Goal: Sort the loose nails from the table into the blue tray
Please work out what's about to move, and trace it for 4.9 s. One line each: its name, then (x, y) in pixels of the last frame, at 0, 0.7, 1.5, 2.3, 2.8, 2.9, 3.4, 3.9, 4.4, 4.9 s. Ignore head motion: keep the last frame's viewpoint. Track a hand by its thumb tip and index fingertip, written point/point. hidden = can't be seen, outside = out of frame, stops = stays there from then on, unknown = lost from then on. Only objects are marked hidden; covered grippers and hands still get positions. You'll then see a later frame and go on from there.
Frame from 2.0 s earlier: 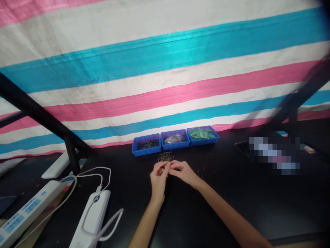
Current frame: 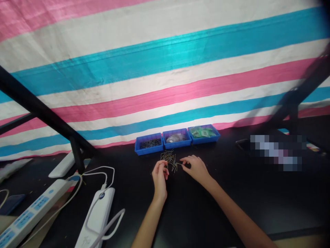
thin metal nail: (179, 163) (177, 162) (177, 163) (177, 167) (177, 165) (176, 163) (160, 149) hidden hidden hidden
left hand: (165, 163)/(167, 164) (177, 164)/(179, 165) (179, 165)/(179, 167) (177, 165)/(175, 166) (178, 166)/(176, 167) (177, 165)/(175, 162) (159, 162)/(162, 160) (165, 163)/(167, 162) (166, 163)/(168, 162) (168, 163)/(170, 163)
right hand: (184, 165)/(180, 162) (178, 166)/(178, 159) (179, 168)/(177, 160) (175, 170)/(176, 176) (179, 163)/(179, 166) (180, 160)/(178, 161) (161, 149)/(160, 146) (178, 160)/(172, 158) (180, 163)/(175, 159) (182, 160)/(180, 161)

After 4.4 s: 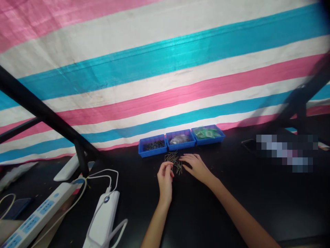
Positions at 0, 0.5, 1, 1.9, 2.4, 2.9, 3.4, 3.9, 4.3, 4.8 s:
thin metal nail: hidden hidden (185, 164) (183, 161) (182, 159) (180, 164) (180, 165) (179, 166) (179, 163) (181, 164)
left hand: (170, 165)/(173, 165) (172, 165)/(175, 165) (171, 165)/(174, 165) (173, 165)/(176, 165) (175, 164)/(174, 161) (180, 165)/(177, 161) (180, 166)/(179, 164) (178, 164)/(179, 165) (178, 164)/(178, 163) (184, 167)/(185, 169)
right hand: (184, 165)/(179, 161) (186, 162)/(185, 163) (188, 163)/(187, 165) (188, 162)/(188, 165) (186, 162)/(186, 163) (183, 164)/(183, 166) (182, 169)/(183, 169) (181, 166)/(181, 168) (182, 162)/(181, 163) (181, 162)/(181, 165)

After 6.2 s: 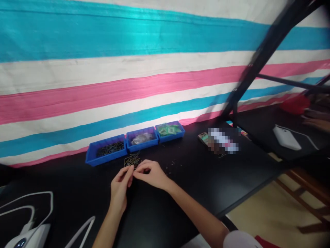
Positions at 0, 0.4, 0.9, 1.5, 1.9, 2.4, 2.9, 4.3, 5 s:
thin metal nail: (133, 171) (138, 166) (140, 159) (132, 159) (126, 162) hidden hidden hidden hidden
left hand: (134, 168)/(134, 168) (139, 171)/(137, 169) (131, 168)/(132, 164) (122, 172)/(129, 168) (116, 171)/(123, 168) (134, 173)/(136, 171) (138, 176)/(139, 173) (136, 175)/(133, 176) (139, 176)/(140, 169)
right hand: (135, 174)/(133, 175) (140, 165)/(138, 163) (145, 158)/(143, 158) (133, 157)/(132, 157) (129, 162)/(128, 158) (196, 164)/(196, 154) (217, 158)/(220, 148) (213, 150)/(214, 142) (214, 150)/(215, 143)

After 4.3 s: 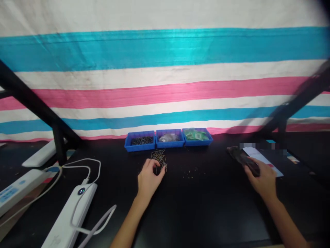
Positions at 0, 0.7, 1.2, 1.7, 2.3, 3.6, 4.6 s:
left hand: (162, 167)/(159, 168) (163, 170)/(165, 164) (167, 169)/(169, 165) (167, 169)/(169, 164) (167, 169)/(168, 163) (166, 168)/(168, 162) (166, 167)/(165, 165)
right hand: (246, 167)/(248, 158) (247, 167)/(249, 159) (248, 166)/(250, 158) (247, 165)/(248, 157) (258, 165)/(259, 159) (260, 166)/(259, 160) (260, 165)/(256, 160)

